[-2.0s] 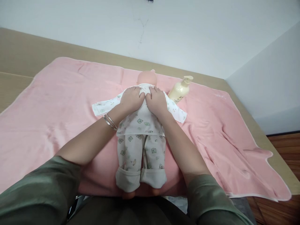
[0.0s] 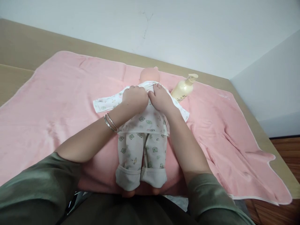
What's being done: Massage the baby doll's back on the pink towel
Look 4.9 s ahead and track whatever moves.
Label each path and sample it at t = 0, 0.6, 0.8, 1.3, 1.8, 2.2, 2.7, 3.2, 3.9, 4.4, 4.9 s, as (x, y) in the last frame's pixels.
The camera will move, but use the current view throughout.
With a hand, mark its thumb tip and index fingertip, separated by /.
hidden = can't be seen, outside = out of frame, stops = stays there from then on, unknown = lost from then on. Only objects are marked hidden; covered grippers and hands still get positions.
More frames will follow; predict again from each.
left hand: (146, 93)/(143, 96) (145, 89)/(143, 92) (145, 89)/(143, 92) (145, 89)/(142, 92) (144, 89)/(142, 92) (147, 94)/(145, 93) (145, 89)/(143, 94) (144, 94)/(145, 98) (146, 99)/(146, 98) (143, 88)/(143, 93) (143, 89)/(143, 90)
right hand: (150, 90)/(151, 87) (149, 90)/(151, 87) (150, 90)/(151, 88) (150, 90)/(152, 89) (149, 92)/(150, 96) (151, 88)/(153, 88) (149, 94)/(147, 91) (150, 91)/(151, 89) (151, 90)/(151, 89) (148, 95)/(147, 95) (149, 90)/(151, 89)

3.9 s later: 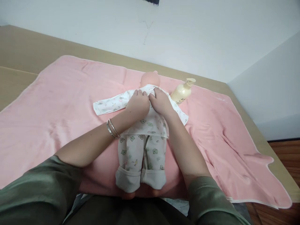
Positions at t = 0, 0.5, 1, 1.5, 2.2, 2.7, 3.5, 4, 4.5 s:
left hand: (145, 101)/(146, 100) (143, 91)/(143, 96) (143, 92)/(143, 93) (146, 100)/(147, 101) (145, 99)/(144, 98) (143, 93)/(144, 97) (145, 93)/(144, 91) (147, 98)/(146, 98) (146, 93)/(145, 93)
right hand: (150, 93)/(150, 92) (148, 98)/(147, 98) (148, 93)/(150, 91) (150, 93)/(152, 88) (152, 95)/(151, 93) (150, 101)/(146, 102) (151, 97)/(150, 100) (153, 93)/(152, 95) (153, 96)/(150, 97)

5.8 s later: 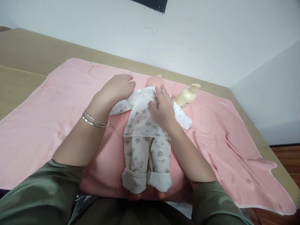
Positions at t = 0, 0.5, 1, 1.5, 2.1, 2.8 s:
right hand: (152, 101)/(154, 87) (159, 97)/(156, 85) (149, 103)/(151, 90) (161, 107)/(155, 91) (189, 79)/(193, 70) (188, 85)/(184, 81)

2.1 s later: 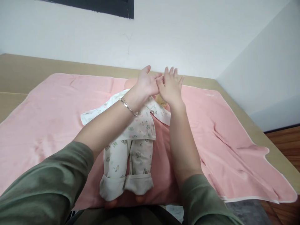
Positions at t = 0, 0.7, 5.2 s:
left hand: (151, 64)/(165, 70) (113, 67)/(122, 56) unknown
right hand: (159, 75)/(164, 66) (162, 81)/(159, 79) (74, 100)/(90, 89)

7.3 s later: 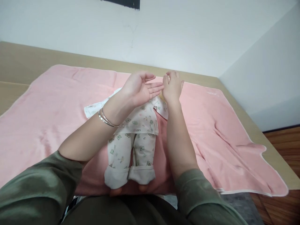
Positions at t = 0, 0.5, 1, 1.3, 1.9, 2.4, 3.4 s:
left hand: (156, 78)/(156, 74) (137, 72)/(141, 68) (115, 57)/(124, 56) (120, 59)/(128, 59) (123, 63)/(128, 65) (126, 67)/(127, 66) (140, 72)/(137, 83)
right hand: (167, 73)/(164, 75) (169, 80)/(171, 66) (171, 85)/(180, 64) (167, 81)/(170, 69) (166, 77)/(170, 70) (175, 57)/(156, 34) unknown

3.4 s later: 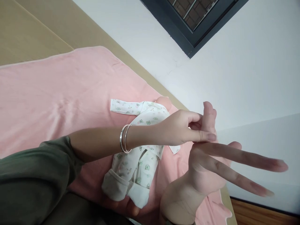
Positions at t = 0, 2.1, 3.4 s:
left hand: (227, 142)/(207, 136) (192, 98)/(197, 107) (174, 92)/(175, 95)

